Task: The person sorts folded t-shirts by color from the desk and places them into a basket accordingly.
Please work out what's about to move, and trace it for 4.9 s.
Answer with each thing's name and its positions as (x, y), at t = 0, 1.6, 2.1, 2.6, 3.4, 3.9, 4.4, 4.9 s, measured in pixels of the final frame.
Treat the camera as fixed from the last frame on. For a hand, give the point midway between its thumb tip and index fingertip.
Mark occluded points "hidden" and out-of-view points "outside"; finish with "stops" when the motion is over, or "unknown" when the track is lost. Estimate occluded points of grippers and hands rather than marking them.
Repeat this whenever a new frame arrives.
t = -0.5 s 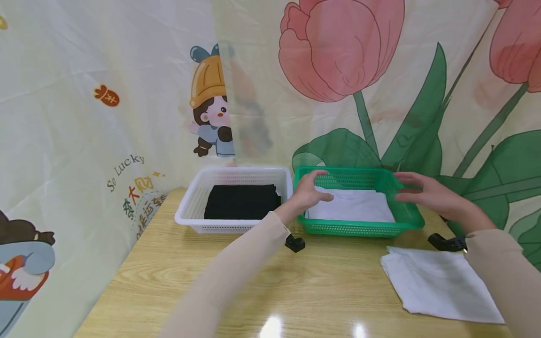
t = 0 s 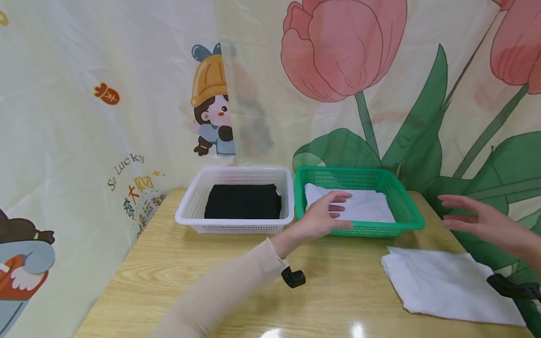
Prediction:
folded white t-shirt: (447, 284) (433, 284) (420, 285) (404, 280) (390, 276) (391, 268) (396, 253) (385, 221)
left hand: (353, 211) (378, 265) (376, 265) (368, 266) (358, 261) (357, 252) (357, 235) (348, 208)
right hand: (440, 209) (468, 272) (448, 272) (429, 272) (415, 267) (417, 259) (423, 240) (413, 210)

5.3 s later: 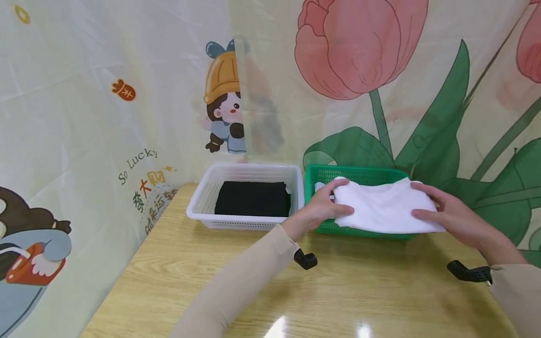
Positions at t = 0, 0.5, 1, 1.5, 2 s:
folded white t-shirt: (385, 207) (374, 199) (368, 199) (366, 202) (362, 205)
left hand: (352, 196) (346, 189) (339, 189) (337, 191) (336, 195)
right hand: (413, 197) (399, 188) (392, 189) (389, 191) (387, 197)

